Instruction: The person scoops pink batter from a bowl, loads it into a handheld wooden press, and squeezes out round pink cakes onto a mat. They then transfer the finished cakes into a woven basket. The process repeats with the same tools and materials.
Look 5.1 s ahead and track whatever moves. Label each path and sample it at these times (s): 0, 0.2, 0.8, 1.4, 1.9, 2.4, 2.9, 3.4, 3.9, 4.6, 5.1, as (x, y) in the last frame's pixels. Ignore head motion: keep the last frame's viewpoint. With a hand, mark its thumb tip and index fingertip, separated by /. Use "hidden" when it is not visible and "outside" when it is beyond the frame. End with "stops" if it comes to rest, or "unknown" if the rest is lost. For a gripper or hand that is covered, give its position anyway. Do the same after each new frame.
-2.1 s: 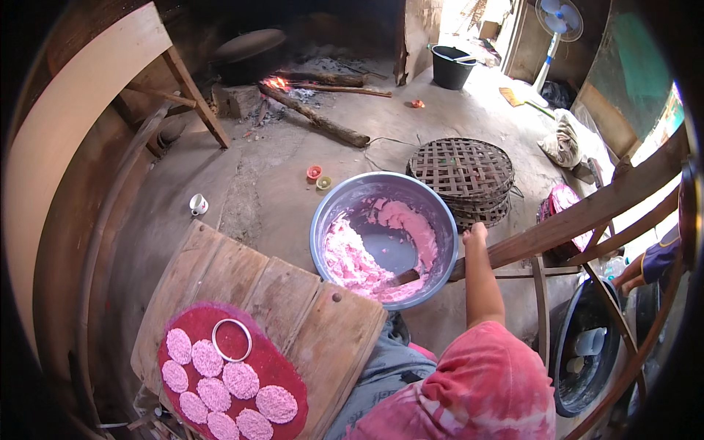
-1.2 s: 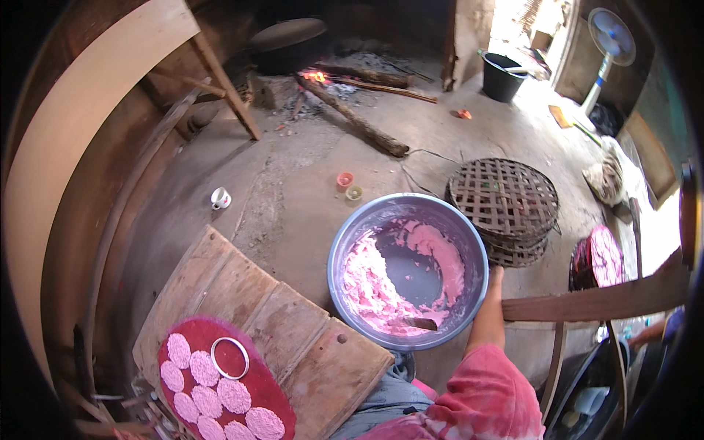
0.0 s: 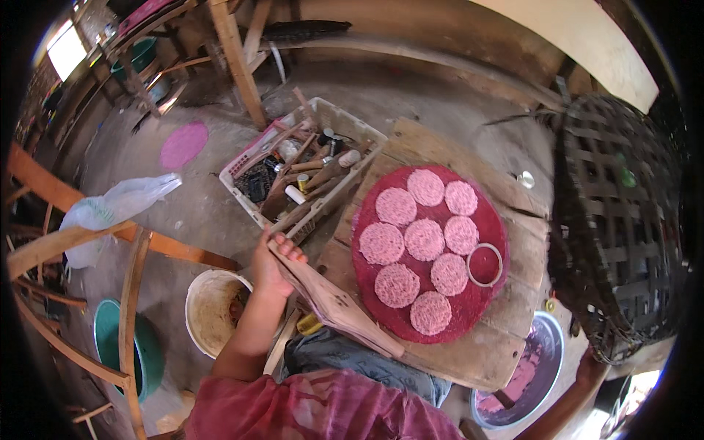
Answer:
stack of woven bamboo trays: (616, 220) (525, 137) (260, 141) (254, 161) (248, 166) (273, 148) (382, 124) (543, 193) (594, 338) (565, 281) (547, 273)
dark woven basket with string handle: hidden hidden hidden hidden hidden hidden (231, 191) (299, 182) (308, 163) (290, 161) (283, 163)
wooden press half with white plunger: (336, 302) (339, 300) (305, 331) stops
left hand: (264, 223)/(276, 242) (262, 230)/(283, 245) (205, 249)/(221, 239) (235, 226)/(224, 228) (253, 216)/(243, 196) (308, 198)/(298, 185) (341, 258)/(333, 190) (253, 181)/(268, 184) (306, 170)/(307, 180) (265, 191)/(258, 203) (236, 225)/(225, 235)
right hand: (613, 354)/(611, 339) (585, 267)/(576, 254) (332, 167)/(322, 170) (341, 172)/(335, 171) (340, 182)/(329, 169) (388, 189)/(376, 166) (461, 255)/(463, 228) (537, 308)/(549, 288) (536, 412)/(553, 404) (544, 345)/(553, 334) (543, 323)/(541, 317)

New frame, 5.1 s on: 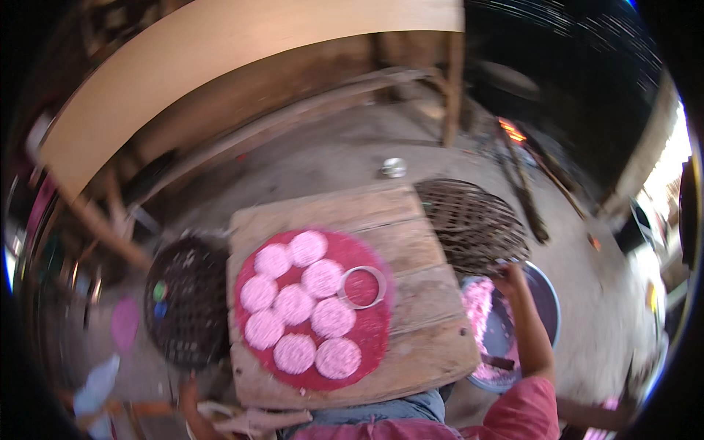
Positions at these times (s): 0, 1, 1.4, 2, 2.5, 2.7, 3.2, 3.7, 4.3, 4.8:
small blue cup: (160, 310) (153, 310) (151, 291) (164, 255) (243, 218) stops
wooden press half with brass cylinder: hidden hidden hidden hidden hidden hidden hidden hidden (208, 415) (256, 330)
wooden press half with white plunger: (262, 420) (262, 420) (262, 420) (262, 420) (262, 420) (262, 420) (260, 421) (256, 417) (207, 425) (256, 351)
left hand: (190, 367)/(192, 379) (176, 310)/(171, 302) (168, 295)/(164, 292) (177, 262)/(171, 258) (245, 244)/(239, 221) (211, 310)/(198, 286) outside/(272, 432) (275, 430)/(266, 416) (221, 437)/(199, 421) (295, 386)/(275, 350)
right hand: (501, 264)/(496, 261) (502, 281)/(504, 272) (516, 280)/(517, 279) (502, 290)/(508, 293) (453, 296)/(459, 293) (403, 295)/(410, 292) (343, 333)/(343, 331) (341, 369)/(338, 364) (297, 416)/(278, 405) (341, 375)/(328, 343)

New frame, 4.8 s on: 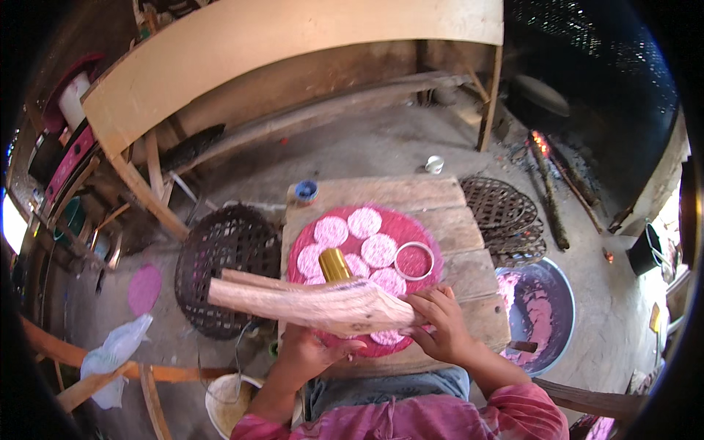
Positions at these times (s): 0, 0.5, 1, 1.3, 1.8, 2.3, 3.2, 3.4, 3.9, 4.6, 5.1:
wooden press half with brass cylinder: (330, 284) (303, 325) (378, 273) (379, 281) (346, 189) (180, 185) (253, 220) (276, 244) (347, 259) (309, 226) (296, 219)
wooden press half with white plunger: (324, 306) (321, 334) (387, 268) (419, 233) (456, 186) (278, 249) (321, 247) (302, 245) (260, 240) (224, 284) (215, 297)
batter spatula: (521, 346) (521, 346) (521, 346) (521, 346) (521, 346) (519, 331) (516, 314) (542, 300) (425, 270) (406, 247) (373, 259)
left hand: (362, 341)/(347, 304) (371, 363)/(380, 336) (385, 314)/(396, 301) (380, 318)/(389, 312) (347, 215)/(365, 186) (181, 190)/(193, 175) (254, 222)/(243, 190) (287, 228)/(274, 213) (359, 226)/(355, 223) (333, 218)/(328, 203) (332, 225)/(309, 195)
right hand: (402, 332)/(402, 295) (395, 315)/(397, 298) (315, 346)/(253, 301) (373, 289)/(363, 259) (561, 177)/(562, 181) (508, 350)/(506, 350) (516, 332)/(519, 329) (547, 330)/(543, 333) (471, 294)/(452, 297) (497, 245)/(472, 214) (455, 250)/(434, 226)

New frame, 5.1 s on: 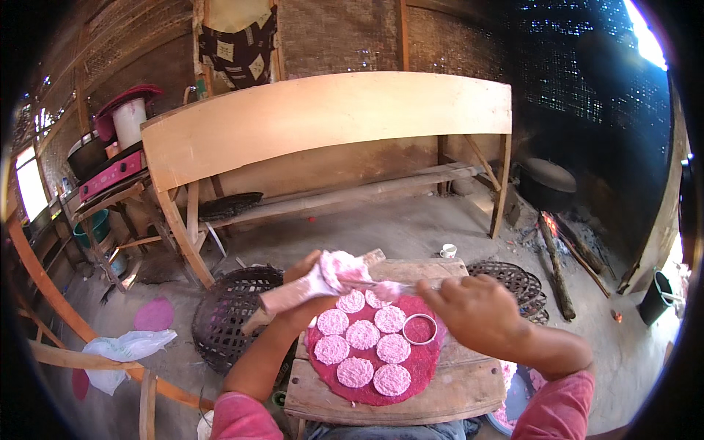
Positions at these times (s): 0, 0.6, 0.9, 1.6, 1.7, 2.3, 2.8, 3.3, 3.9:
wooden press half with brass cylinder: (328, 278) (364, 292) (330, 269) (368, 270) (368, 266) (199, 283) (350, 298) (377, 378) (408, 359)
wooden press half with white plunger: (257, 320) (272, 299) (259, 308) (293, 295) (294, 292) (285, 297) (433, 375) (435, 348) (468, 325)
batter spatula: (385, 289) (395, 283) (421, 249) (412, 288) (407, 300) (491, 384) (525, 415) stops
left hand: (356, 285)/(340, 262) (360, 275)/(352, 278) (356, 279)/(339, 264) (383, 263)/(364, 254) (381, 260)/(363, 252) (182, 260)/(189, 257) (359, 303)/(362, 298) (401, 396)/(411, 381) (415, 388)/(442, 334)
right hand: (447, 305)/(431, 286) (425, 302)/(418, 281) (454, 291)/(448, 263) (419, 330)/(418, 312) (416, 345)/(415, 323) (514, 418)/(517, 419) (464, 346)/(411, 359) (426, 398)/(439, 334) (527, 342)/(435, 381)

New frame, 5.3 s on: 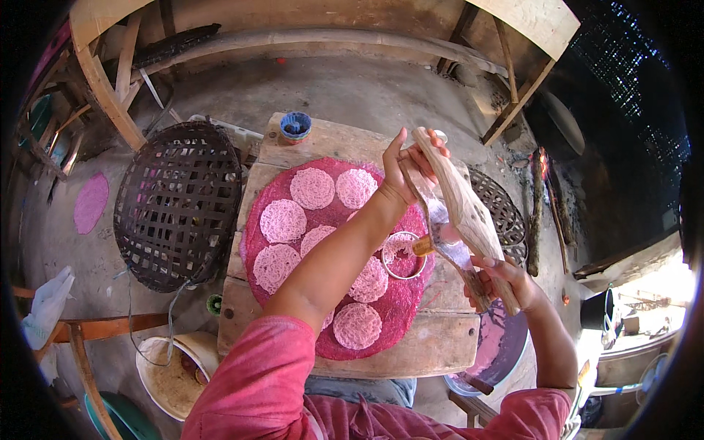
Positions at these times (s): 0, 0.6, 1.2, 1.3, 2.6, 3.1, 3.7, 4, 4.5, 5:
wooden press half with brass cylinder: (438, 231) (422, 242) (447, 207) (466, 186) (469, 209) (469, 209) (469, 209) (473, 214) (462, 347) (418, 311)
wooden press half with white plunger: (466, 214) (446, 227) (479, 208) (491, 196) (446, 214) (446, 214) (445, 210) (450, 205) (502, 289) (439, 284)
white ring mold: (404, 255) (404, 255) (404, 255) (404, 255) (426, 271) (400, 307) stops
left hand: (398, 127)/(429, 133) (380, 137)/(405, 145) (368, 86)/(406, 96) (342, 71)/(385, 77) (214, 255)/(222, 253) (215, 254)/(223, 252) (219, 224)/(229, 219) (289, 196)/(307, 181) (384, 117)/(482, 151) (360, 177)/(382, 201)
right hand: (485, 260)/(470, 283) (462, 270)/(452, 293) (475, 273)/(468, 266) (481, 261)/(479, 247) (422, 297)/(446, 240) (391, 331)/(414, 285) (450, 259)/(484, 218) (454, 246)/(481, 230) (537, 337)/(466, 337) (472, 291)/(441, 331)

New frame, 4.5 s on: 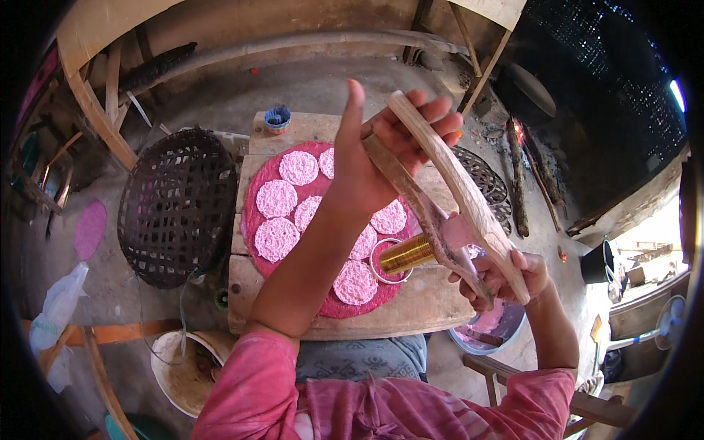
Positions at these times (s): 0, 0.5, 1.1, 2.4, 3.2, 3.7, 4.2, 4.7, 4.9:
wooden press half with brass cylinder: (431, 231) (402, 244) (417, 245) (443, 194) stops
wooden press half with white plunger: (464, 198) (419, 225) (429, 230) (426, 186) stops
white ring mold: (391, 261) (391, 261) (391, 261) (391, 261) (394, 261) (400, 264) (422, 291) (431, 291) (431, 291)
left hand: (343, 85)/(418, 93) (336, 147)/(358, 163) (352, 160)/(373, 176) (240, 164)/(246, 153) (203, 213)/(205, 208) (204, 213)/(205, 209) (224, 218)/(224, 214) (252, 269)/(246, 267) (264, 275)/(255, 274)
right hand: (520, 253)/(456, 273) (453, 230)/(434, 276) (464, 241)/(460, 282) (433, 221)/(454, 219) (413, 254)/(413, 250) (414, 249)/(413, 244) (433, 272)/(432, 268) (382, 183)/(381, 166) (384, 179)/(386, 156)

